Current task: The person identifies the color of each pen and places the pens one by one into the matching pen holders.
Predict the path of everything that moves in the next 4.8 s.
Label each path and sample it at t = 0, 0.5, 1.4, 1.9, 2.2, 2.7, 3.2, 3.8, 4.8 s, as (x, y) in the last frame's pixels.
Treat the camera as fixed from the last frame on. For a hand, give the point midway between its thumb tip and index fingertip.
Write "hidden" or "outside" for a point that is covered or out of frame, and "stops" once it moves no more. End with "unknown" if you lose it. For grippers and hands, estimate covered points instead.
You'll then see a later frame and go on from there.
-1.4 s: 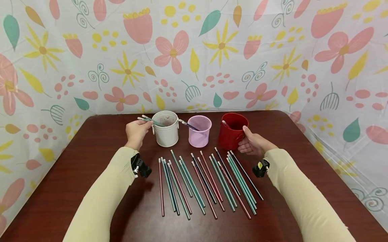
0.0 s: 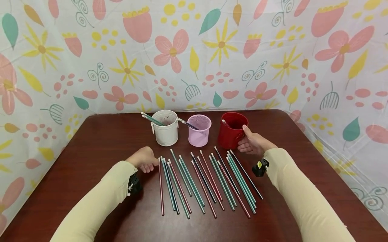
red pencil: (161, 186) (163, 190) (155, 154) (155, 136) (165, 129) (195, 122) (203, 115) (222, 123) (224, 124)
left hand: (162, 165) (166, 173) (168, 141) (161, 128) (162, 120) (196, 115) (209, 110) (223, 118) (226, 126)

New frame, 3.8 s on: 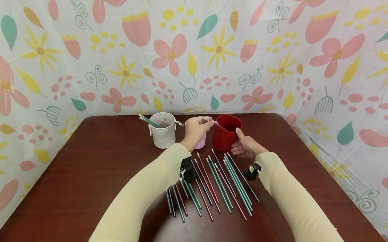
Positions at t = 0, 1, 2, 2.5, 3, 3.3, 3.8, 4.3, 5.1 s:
green pencil: (169, 202) (169, 202) (169, 202) (169, 202) (169, 202) (163, 186) (166, 189) (167, 190) (164, 150)
left hand: (220, 121) (223, 129) (208, 143) (179, 161) (169, 172) (166, 167) (169, 167) (168, 167) (168, 134)

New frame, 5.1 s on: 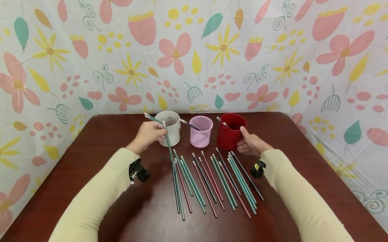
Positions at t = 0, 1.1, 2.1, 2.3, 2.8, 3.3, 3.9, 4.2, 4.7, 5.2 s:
green pencil: (169, 147) (153, 107) (159, 120) (158, 120) (157, 121) (156, 120) (156, 120) (156, 120) hidden hidden
left hand: (173, 132) (150, 101) (166, 117) (164, 118) (162, 122) (159, 121) (160, 125) (169, 139) (176, 164) (178, 165)

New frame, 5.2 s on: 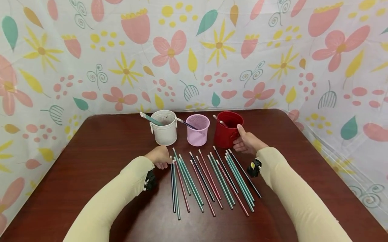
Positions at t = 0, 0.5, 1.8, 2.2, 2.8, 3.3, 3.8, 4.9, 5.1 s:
dark blue pencil: (173, 185) (173, 183) (182, 117) (183, 100) (193, 102) (195, 116) (192, 126) (188, 123) (188, 123)
left hand: (176, 164) (177, 164) (184, 112) (184, 93) (193, 93) (194, 111) (198, 125) (181, 163) (180, 166)

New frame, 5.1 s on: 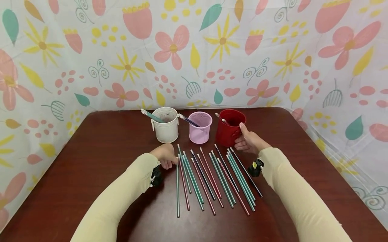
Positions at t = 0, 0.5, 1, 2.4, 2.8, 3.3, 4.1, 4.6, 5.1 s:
green pencil: (178, 188) (179, 189) (164, 170) (139, 96) (148, 106) (153, 117) stops
left hand: (181, 163) (183, 164) (181, 154) (138, 87) (147, 98) (161, 116) (157, 117) (169, 141) (185, 164)

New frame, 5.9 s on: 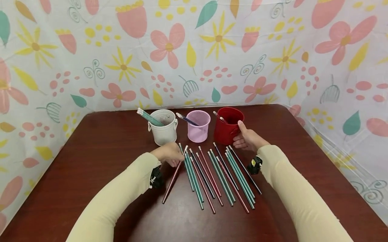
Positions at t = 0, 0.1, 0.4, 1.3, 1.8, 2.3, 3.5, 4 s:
red pencil: (175, 175) (176, 173) (175, 160) (183, 136) (195, 121) (198, 106) (218, 110) (223, 114)
left hand: (188, 161) (188, 160) (189, 151) (191, 133) (199, 115) (200, 100) (225, 107) (230, 112)

